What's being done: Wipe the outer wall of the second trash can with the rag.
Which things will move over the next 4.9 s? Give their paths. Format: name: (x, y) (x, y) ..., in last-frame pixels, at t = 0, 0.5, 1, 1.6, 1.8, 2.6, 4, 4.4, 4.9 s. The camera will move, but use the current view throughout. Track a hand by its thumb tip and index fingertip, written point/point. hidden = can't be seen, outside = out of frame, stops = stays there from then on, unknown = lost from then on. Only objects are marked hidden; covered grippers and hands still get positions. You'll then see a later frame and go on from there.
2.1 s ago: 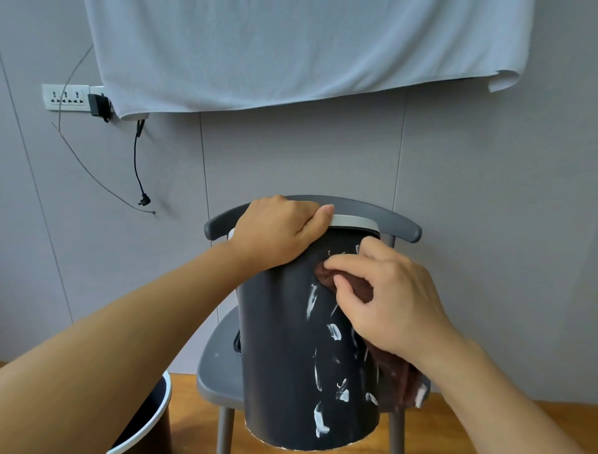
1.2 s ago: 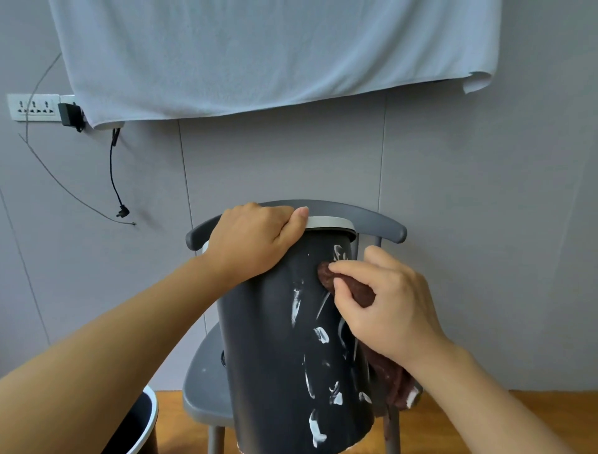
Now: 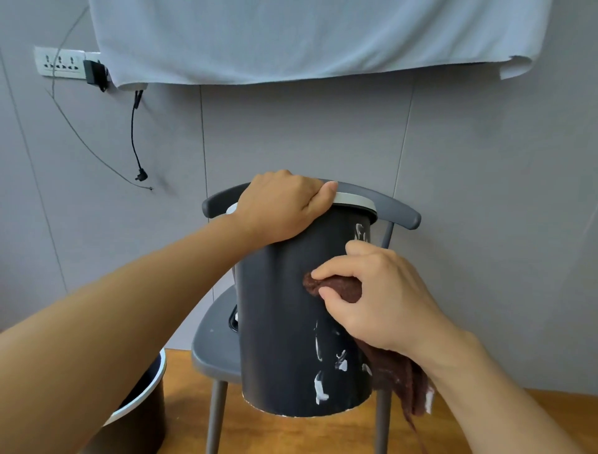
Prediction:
black trash can with white smears: (303, 304) (302, 303) (305, 302) (303, 301) (304, 298) (302, 291) stops
brown rag: (378, 348) (384, 361) (381, 357) (370, 348) (393, 388) (384, 376) (397, 386) (401, 402) (390, 410)
left hand: (331, 181)/(299, 205) (333, 181)/(301, 205) (339, 181)/(304, 203) (334, 180)/(300, 202) (331, 179)/(297, 199) (323, 176)/(288, 193) (327, 188)/(281, 195) (334, 188)/(287, 193) (338, 187)/(291, 193)
right hand: (321, 290)/(309, 274) (320, 295)/(309, 281) (328, 296)/(319, 279) (330, 288)/(321, 269) (327, 336)/(311, 323) (333, 313)/(318, 300) (336, 322)/(322, 312) (336, 343)/(320, 333) (326, 350)/(310, 339)

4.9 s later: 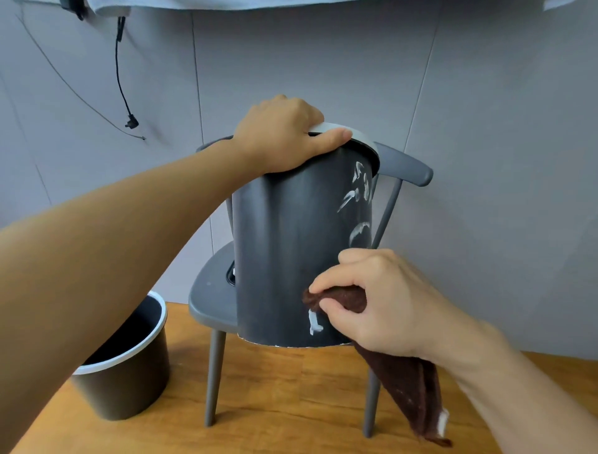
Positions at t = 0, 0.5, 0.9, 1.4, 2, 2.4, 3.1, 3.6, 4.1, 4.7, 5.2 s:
brown rag: (388, 360) (377, 373) (373, 375) (387, 411) (388, 396) (397, 426) (394, 423) (397, 428) (387, 289) (377, 285) (376, 337)
right hand: (324, 300)/(307, 289) (322, 312)/(307, 295) (326, 314)/(314, 301) (328, 346)/(312, 332) (337, 326)/(322, 312) (332, 356)/(313, 347) (332, 349)/(310, 340) (336, 348)/(317, 340) (380, 239)/(405, 235) (357, 274)/(383, 233) (354, 320)/(346, 293)

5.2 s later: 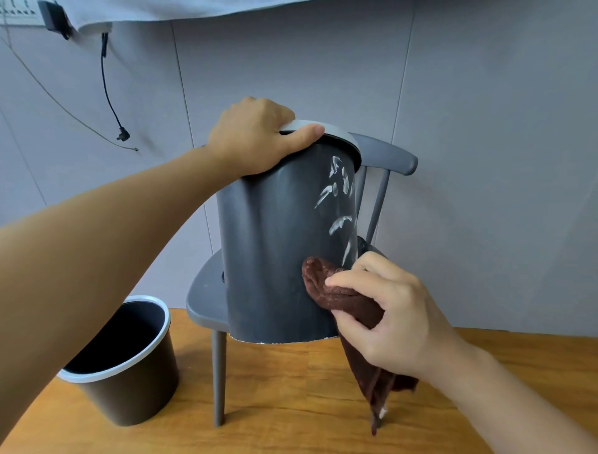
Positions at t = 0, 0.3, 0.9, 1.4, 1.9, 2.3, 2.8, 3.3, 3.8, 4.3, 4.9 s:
black trash can with white smears: (288, 234) (286, 231) (290, 232) (286, 231) (284, 232) (282, 233) (284, 233) (282, 238) (278, 244) (299, 248) (294, 244)
brown rag: (357, 323) (352, 303) (351, 313) (355, 304) (364, 305) (360, 276) (351, 375) (364, 275) (376, 243) (373, 221) (360, 230)
left hand: (317, 124)/(262, 132) (316, 123)/(262, 132) (324, 124)/(269, 131) (316, 124)/(261, 132) (306, 122)/(254, 134) (303, 123)/(251, 134) (303, 123)/(251, 133) (301, 125)/(248, 135) (293, 123)/(279, 138) (331, 126)/(280, 141) (319, 119)/(276, 143)
right hand: (335, 308)/(327, 282) (332, 283)/(326, 263) (327, 286)/(322, 265) (337, 273)/(331, 250) (350, 276)/(343, 255) (351, 240)/(353, 216) (320, 351)/(305, 339) (354, 238)/(366, 205) (374, 199)/(386, 189) (357, 197)/(379, 172) (343, 190)/(362, 159)

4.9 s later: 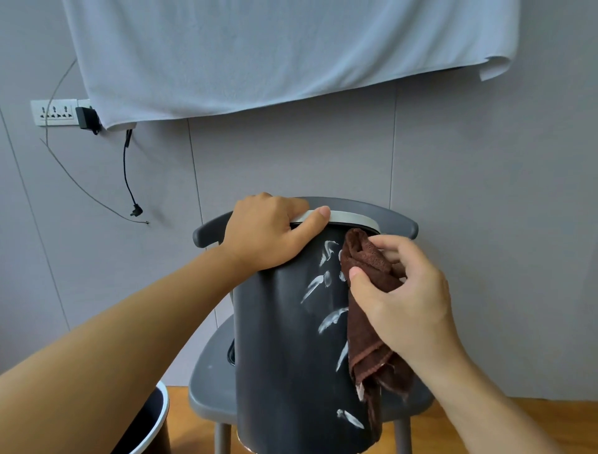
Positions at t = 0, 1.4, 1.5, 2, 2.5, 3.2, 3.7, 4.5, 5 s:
brown rag: (372, 314) (401, 325) (389, 304) (408, 335) (381, 303) (413, 342) (394, 324) (405, 354) (375, 324)
left hand: (322, 207)/(283, 227) (327, 204)/(292, 229) (327, 203)/(293, 229) (325, 204)/(291, 229) (327, 204)/(291, 230) (330, 204)/(292, 230) (332, 203)/(294, 227) (336, 201)/(300, 226) (333, 202)/(295, 224)
right hand: (351, 272)/(367, 242) (353, 264)/(338, 252) (359, 255)/(344, 239) (351, 270)/(333, 264) (349, 258)/(336, 240) (352, 274)/(336, 264) (352, 272)/(336, 264) (349, 288)/(330, 282) (342, 271)/(331, 262)

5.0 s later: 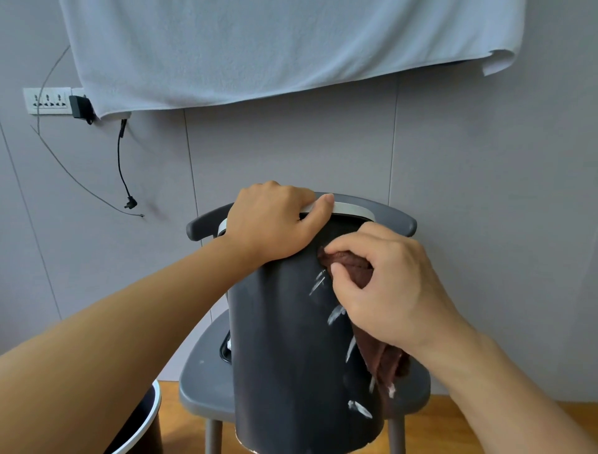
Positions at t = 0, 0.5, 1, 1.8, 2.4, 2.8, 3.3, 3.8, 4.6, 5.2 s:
brown rag: (369, 320) (394, 371) (367, 334) (353, 283) (351, 294) (332, 306) (349, 295) (341, 304) (348, 293) (367, 302)
left hand: (329, 194)/(290, 217) (329, 196)/(294, 219) (332, 194)/(296, 218) (323, 194)/(285, 218) (311, 193)/(272, 217) (313, 193)/(276, 220) (317, 193)/(279, 219) (311, 192)/(273, 219) (306, 192)/(265, 213) (306, 193)/(266, 214)
right hand: (336, 266)/(325, 256) (327, 300)/(311, 296) (328, 280)/(310, 273) (343, 294)/(350, 234) (326, 306)/(344, 245) (308, 341)/(325, 241) (316, 297)/(354, 218) (318, 301)/(336, 235) (320, 293)/(336, 241) (343, 278)/(349, 246)

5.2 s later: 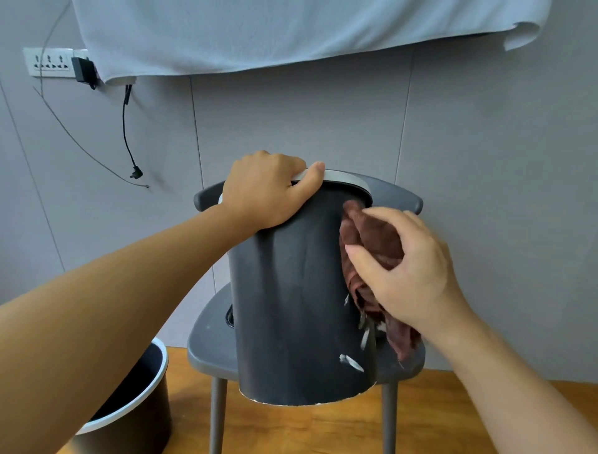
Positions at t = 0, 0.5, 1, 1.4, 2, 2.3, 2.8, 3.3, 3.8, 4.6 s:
black trash can with white smears: (302, 288) (297, 287) (298, 290) (300, 290) (291, 290) (291, 287) (285, 285) (285, 280) stops
brown rag: (374, 271) (375, 311) (363, 280) (359, 261) (339, 302) (345, 300) (327, 345) (334, 379) (348, 396) (364, 423)
left hand: (318, 163)/(277, 184) (307, 162)/(269, 183) (305, 164)/(270, 186) (310, 165)/(271, 189) (328, 168)/(298, 177) (326, 166)/(294, 178) (312, 165)/(290, 177) (309, 162)/(287, 176) (318, 164)/(293, 175) (308, 163)/(286, 175)
right hand: (352, 248)/(359, 217) (356, 300)/(349, 269) (347, 270)/(335, 239) (344, 243)/(342, 211) (323, 308)/(331, 266) (326, 298)/(332, 259) (311, 355)/(298, 329) (322, 388)/(301, 357) (325, 389)/(306, 358) (333, 417)/(315, 387)

